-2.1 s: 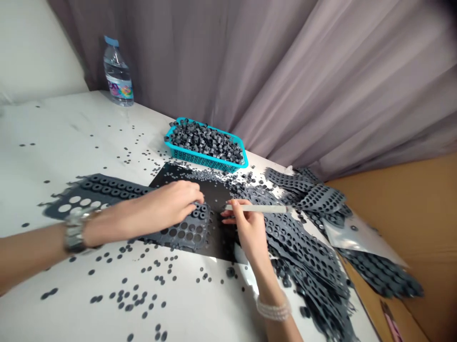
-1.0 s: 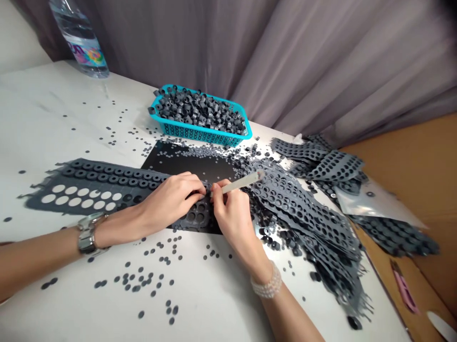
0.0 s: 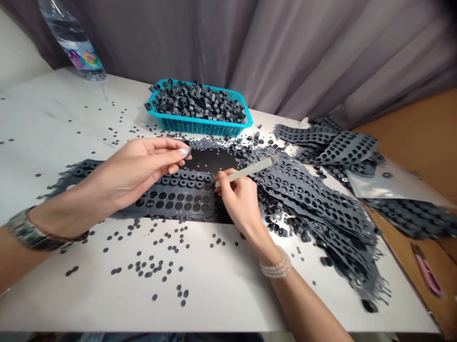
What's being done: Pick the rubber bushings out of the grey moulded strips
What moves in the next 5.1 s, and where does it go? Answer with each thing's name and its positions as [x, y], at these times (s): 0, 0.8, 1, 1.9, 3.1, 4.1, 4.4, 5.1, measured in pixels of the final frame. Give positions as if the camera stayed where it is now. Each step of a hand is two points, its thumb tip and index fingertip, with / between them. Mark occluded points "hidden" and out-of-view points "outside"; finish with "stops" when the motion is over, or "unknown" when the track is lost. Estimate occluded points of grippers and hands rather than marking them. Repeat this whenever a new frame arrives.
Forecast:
grey moulded rubber strip: [139, 193] [148, 194] [146, 192] [150, 194] [147, 192] [162, 192] stops
long off-white picking tool: [246, 171] [250, 173] [243, 174] [260, 171] [233, 175] [225, 190] [254, 170] [229, 162]
handful of black rubber bushings: [186, 154] [179, 178] [184, 179] [185, 168] [195, 182] [177, 171] [171, 172] hidden
left hand: [188, 154]/[189, 150] [177, 173]/[183, 165] [199, 181]/[204, 180] [188, 163]/[187, 164] [195, 184]/[199, 184] [180, 162]/[191, 158] [175, 147]/[180, 159] [195, 176]/[199, 176]
right hand: [221, 171]/[216, 185] [218, 169]/[213, 182] [213, 173]/[207, 185] [224, 165]/[217, 180] [204, 174]/[201, 187] [210, 179]/[210, 185] [218, 165]/[216, 172] [204, 165]/[201, 176]

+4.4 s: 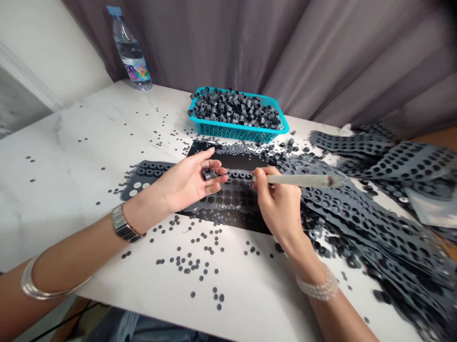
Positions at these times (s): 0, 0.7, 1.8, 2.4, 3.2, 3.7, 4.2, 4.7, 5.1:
grey moulded rubber strip: [201, 194] [199, 191] [209, 193] [203, 191] [206, 191] [205, 190] [211, 191] [216, 194] [220, 191]
long off-white picking tool: [296, 180] [267, 169] [282, 169] [260, 171] [263, 170] [263, 169] [260, 171] [249, 198] [264, 184]
handful of black rubber bushings: [210, 175] hidden [212, 168] [219, 178] [220, 179] [218, 177] [192, 155] [207, 169] [209, 171]
left hand: [215, 151]/[219, 163] [228, 180]/[230, 180] [214, 168]/[219, 158] [224, 181]/[229, 183] [222, 180]/[225, 178] [222, 179]/[223, 180] [218, 158]/[216, 156] [213, 160]/[220, 154] [214, 166]/[215, 161]
right hand: [257, 171]/[251, 178] [240, 170]/[235, 181] [248, 163]/[241, 175] [234, 171]/[230, 182] [237, 169]/[230, 178] [236, 169]/[229, 178] [233, 170]/[229, 180] [246, 188]/[243, 193] [255, 175]/[251, 180]

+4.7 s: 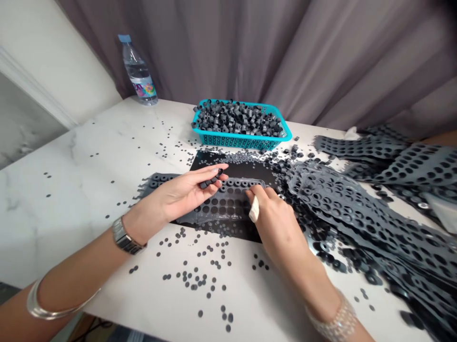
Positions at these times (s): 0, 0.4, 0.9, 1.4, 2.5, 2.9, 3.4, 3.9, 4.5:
long off-white picking tool: [255, 207] [270, 192] [274, 169] [265, 172] [291, 170] [275, 171] [258, 174] [259, 173] [254, 197]
handful of black rubber bushings: [211, 180] [213, 182] hidden hidden [212, 179] [204, 183] [218, 184] [188, 173] [204, 176]
left hand: [217, 171]/[224, 164] [218, 176]/[219, 172] [225, 176]/[233, 176] [227, 185]/[231, 183] [220, 170]/[221, 169] [212, 170]/[219, 167] [222, 186]/[226, 180] [207, 160]/[203, 160] [211, 166]/[211, 165]
right hand: [252, 197]/[249, 202] [260, 184]/[256, 189] [243, 169]/[238, 181] [239, 175]/[234, 184] [255, 166]/[247, 176] [242, 170]/[236, 180] [232, 176]/[229, 186] [232, 175]/[228, 185] [247, 186]/[241, 191]

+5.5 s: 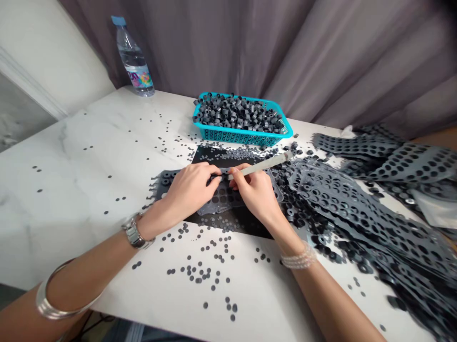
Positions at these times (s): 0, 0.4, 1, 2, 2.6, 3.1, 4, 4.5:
grey moulded rubber strip: [223, 193] [223, 193] [228, 192] [222, 194] [222, 192] [223, 192] [239, 190] [234, 190]
long off-white picking tool: [260, 166] [254, 167] [280, 165] [257, 166] [252, 167] [274, 166] [295, 171] [294, 170]
handful of black rubber bushings: [213, 178] [209, 175] [204, 171] hidden hidden [195, 170] hidden hidden
left hand: [220, 176]/[223, 174] [222, 178]/[223, 180] [214, 162]/[217, 159] [212, 167]/[221, 166] [219, 179]/[222, 183] [209, 157]/[208, 160] [241, 62]/[246, 85] [235, 109]/[237, 112]
right hand: [232, 169]/[230, 179] [231, 171]/[228, 183] [248, 163]/[241, 172] [229, 167]/[225, 178] [226, 171]/[222, 182] [242, 163]/[235, 173] [270, 162]/[259, 177] [268, 162]/[256, 172]

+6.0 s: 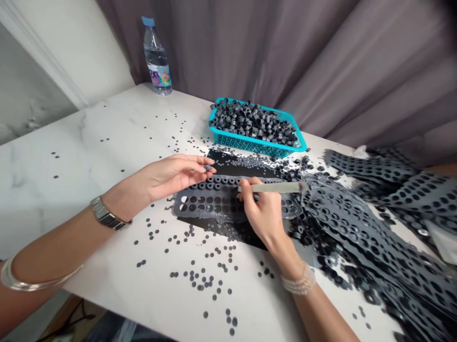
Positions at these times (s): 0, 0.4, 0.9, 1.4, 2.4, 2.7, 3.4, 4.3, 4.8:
long off-white picking tool: [271, 188] [265, 182] [253, 178] [259, 180] [277, 180] [279, 174] [248, 181] [263, 179] [244, 180]
handful of black rubber bushings: [208, 168] [205, 182] [209, 184] [214, 186] [203, 171] [201, 172] [207, 188] [187, 173] [200, 185]
left hand: [205, 172]/[211, 161] [217, 183]/[220, 181] [216, 182]/[216, 190] [215, 189]/[217, 185] [213, 165]/[214, 163] [207, 167]/[212, 163] [207, 189]/[213, 184] [195, 161]/[201, 161] [201, 188]/[207, 185]
right hand: [243, 180]/[238, 190] [235, 177]/[229, 190] [228, 180]/[224, 192] [231, 178]/[226, 192] [245, 171]/[238, 179] [245, 164]/[234, 173] [220, 180]/[214, 190] [230, 172]/[223, 182] [213, 180]/[208, 188]

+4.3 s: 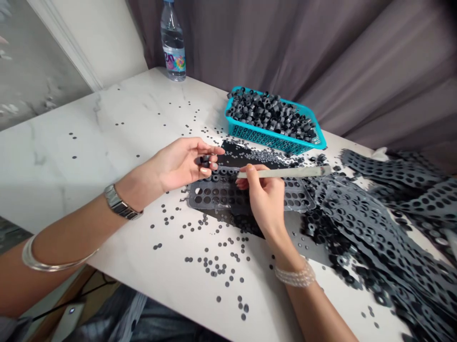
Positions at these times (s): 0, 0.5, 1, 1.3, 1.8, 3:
long off-white picking tool: [283, 173] [261, 173] [254, 173] [270, 179] [264, 174] [252, 175]
handful of black rubber bushings: [205, 161] [214, 176] [193, 146] [201, 156] [199, 158] [177, 141]
left hand: [214, 150]/[220, 151] [216, 178]/[221, 176] [215, 158]/[214, 161] [212, 151]/[216, 151] [215, 164]/[224, 166] [204, 155]/[204, 155]
right hand: [248, 164]/[238, 174] [230, 171]/[222, 179] [227, 172]/[221, 180] [235, 171]/[229, 181] [230, 169]/[223, 179] [221, 174]/[216, 184]

